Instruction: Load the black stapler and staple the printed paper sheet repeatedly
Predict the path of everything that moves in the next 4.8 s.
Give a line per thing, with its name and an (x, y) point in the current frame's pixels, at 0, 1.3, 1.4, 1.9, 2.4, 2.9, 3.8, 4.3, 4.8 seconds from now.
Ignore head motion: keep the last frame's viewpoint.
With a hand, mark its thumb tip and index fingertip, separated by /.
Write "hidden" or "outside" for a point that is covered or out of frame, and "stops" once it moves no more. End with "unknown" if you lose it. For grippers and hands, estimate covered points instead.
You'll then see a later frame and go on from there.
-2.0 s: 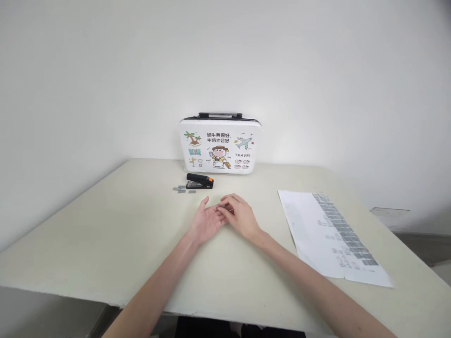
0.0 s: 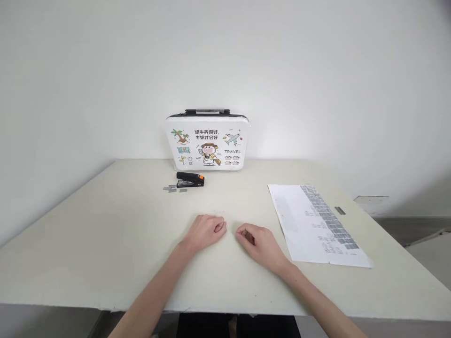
printed paper sheet: (314, 223) (314, 223) (314, 223) (314, 223) (276, 234) (197, 257) (176, 241) stops
left hand: (225, 226)/(212, 231) (207, 257)/(196, 271) (206, 256)/(195, 271) (206, 257)/(196, 271) (208, 255)/(198, 270) (195, 258)/(196, 236) (172, 237)/(171, 222) (160, 233)/(156, 214) (143, 231)/(145, 222)
right hand: (238, 233)/(238, 240) (260, 262)/(256, 265) (259, 263)/(256, 266) (313, 238)/(305, 227) (271, 253)/(267, 232) (255, 269)/(249, 241) (292, 255)/(284, 239) stops

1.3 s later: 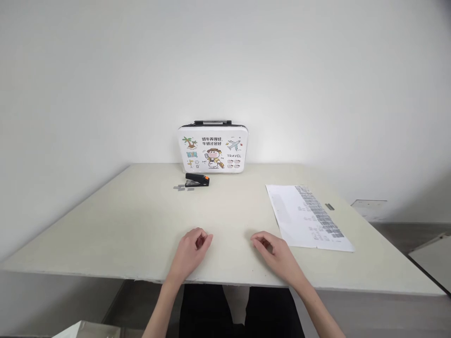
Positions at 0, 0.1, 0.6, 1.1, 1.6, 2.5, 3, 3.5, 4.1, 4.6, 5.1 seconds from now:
black stapler with orange button: (197, 179) (197, 179) (197, 179) (197, 179) (197, 179) (197, 179) (197, 179) (197, 179) (197, 179) (200, 179) (215, 178)
printed paper sheet: (305, 216) (305, 216) (304, 215) (271, 223) (203, 239) (186, 225) stops
left hand: (211, 235)/(202, 246) (211, 234)/(202, 246) (211, 236)/(202, 247) (212, 234)/(204, 246) (201, 239)/(202, 224) (182, 224)/(181, 213) (172, 220)/(169, 206) (160, 217)/(160, 211) (173, 193)/(174, 192) (201, 180)/(199, 173) (211, 179)/(211, 176)
right hand: (254, 240)/(251, 244) (253, 241)/(251, 245) (301, 225)/(296, 218) (265, 238)/(263, 222) (250, 246)/(246, 226) (282, 238)/(277, 227) stops

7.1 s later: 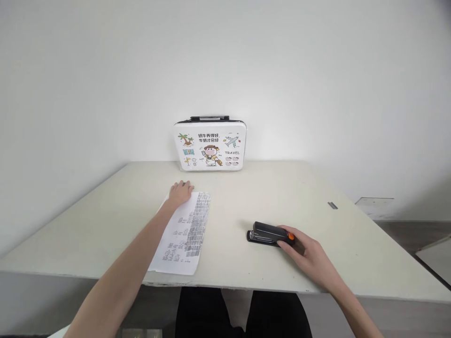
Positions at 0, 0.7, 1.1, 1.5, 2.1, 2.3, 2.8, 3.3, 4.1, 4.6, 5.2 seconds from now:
strip of staples: (199, 188) (209, 188) (237, 227) (231, 231) (233, 230) (233, 230) (234, 229) (232, 234) (230, 228) (237, 231) (243, 237)
left hand: (193, 191)/(190, 185) (210, 186)/(209, 188) (237, 228)/(235, 229) (233, 235)/(234, 231) (250, 240)/(250, 237) (238, 241)/(238, 238) (231, 230)/(230, 230) (233, 239)/(238, 236) (229, 226)/(229, 230) (237, 233)/(241, 232) (244, 240)/(246, 235)
right hand: (282, 241)/(277, 229) (282, 240)/(277, 230) (283, 240)/(277, 230) (292, 229)/(281, 226) (280, 240)/(276, 230) stops

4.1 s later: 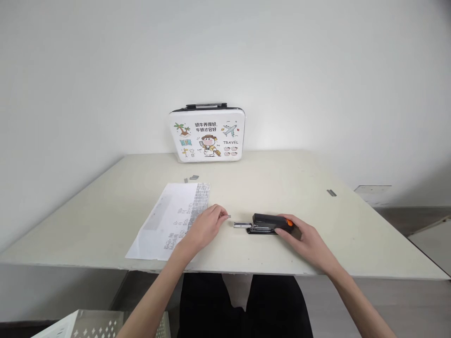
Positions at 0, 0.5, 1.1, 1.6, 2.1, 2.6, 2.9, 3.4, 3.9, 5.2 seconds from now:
black stapler with orange button: (271, 223) (271, 223) (270, 224) (272, 230) (270, 229) (269, 230) (269, 230) (269, 230) (270, 229) (255, 231)
printed paper sheet: (173, 219) (173, 219) (173, 219) (173, 219) (173, 219) (172, 219) (187, 224) (206, 220) (217, 220) (224, 214)
strip of staples: (228, 217) (235, 219) (241, 225) hidden hidden hidden hidden hidden hidden hidden
left hand: (227, 215)/(227, 219) (235, 221)/(239, 220) (242, 228)/(244, 224) (252, 243)/(250, 239) (257, 241)/(247, 234) (189, 247)/(192, 225) (216, 273)/(213, 231) (222, 259)/(238, 239) (234, 260)/(260, 244) (263, 287)/(263, 239)
right hand: (278, 227)/(275, 219) (278, 227)/(275, 219) (278, 228)/(275, 219) (279, 230)/(274, 224) (278, 231)/(273, 225) (278, 231)/(274, 225) (277, 232)/(273, 226) (276, 231)/(273, 225) (275, 232)/(271, 225) (240, 210)/(236, 212)

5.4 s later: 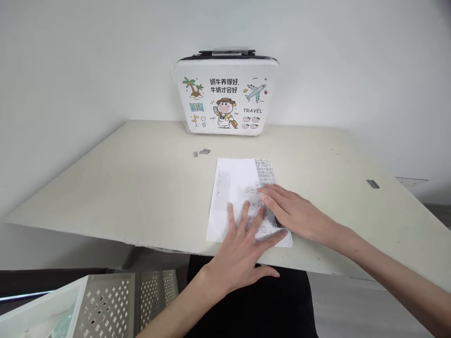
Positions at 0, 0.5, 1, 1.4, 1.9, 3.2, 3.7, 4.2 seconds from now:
black stapler with orange button: (278, 222) (278, 224) (278, 225) (277, 225) (317, 219) (347, 216) (352, 206) (300, 185)
printed paper sheet: (247, 199) (248, 200) (248, 200) (248, 199) (247, 199) (275, 200) (339, 185) (347, 199)
left hand: (280, 279)/(288, 231) (276, 277)/(289, 232) (277, 276)/(289, 232) (277, 276)/(290, 232) (276, 277)/(290, 236) (249, 232)/(249, 206) (329, 224)/(314, 193) (258, 186)/(258, 180)
right hand: (263, 197)/(256, 193) (260, 199)/(256, 194) (260, 201)/(256, 192) (260, 200)/(256, 193) (256, 203)/(253, 188) (349, 222)/(350, 212) (350, 214)/(353, 202) (300, 191)/(300, 181)

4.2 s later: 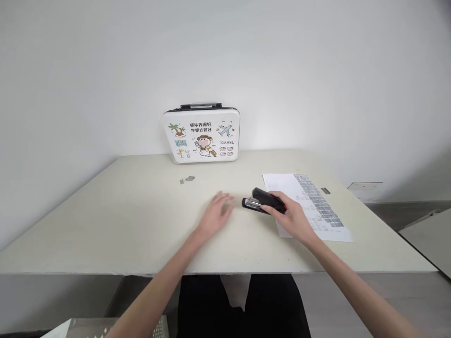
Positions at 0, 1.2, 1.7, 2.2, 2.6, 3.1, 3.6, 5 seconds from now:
black stapler with orange button: (264, 201) (242, 205) (225, 208) (240, 198) (217, 184) (190, 183) hidden (190, 181)
strip of staples: hidden hidden hidden hidden hidden (192, 203) (192, 206) (324, 192)
left hand: (234, 205)/(235, 200) (199, 189)/(206, 192) (205, 191)/(216, 196) (215, 205)/(217, 191) (204, 195)/(205, 195) (186, 194)/(194, 196) (188, 194)/(195, 195) (209, 193)/(212, 196)
right hand: (263, 205)/(264, 198) (246, 209)/(245, 202) (235, 216)/(226, 220) (241, 202)/(244, 196) (218, 186)/(221, 181) (191, 182)/(193, 178) unknown

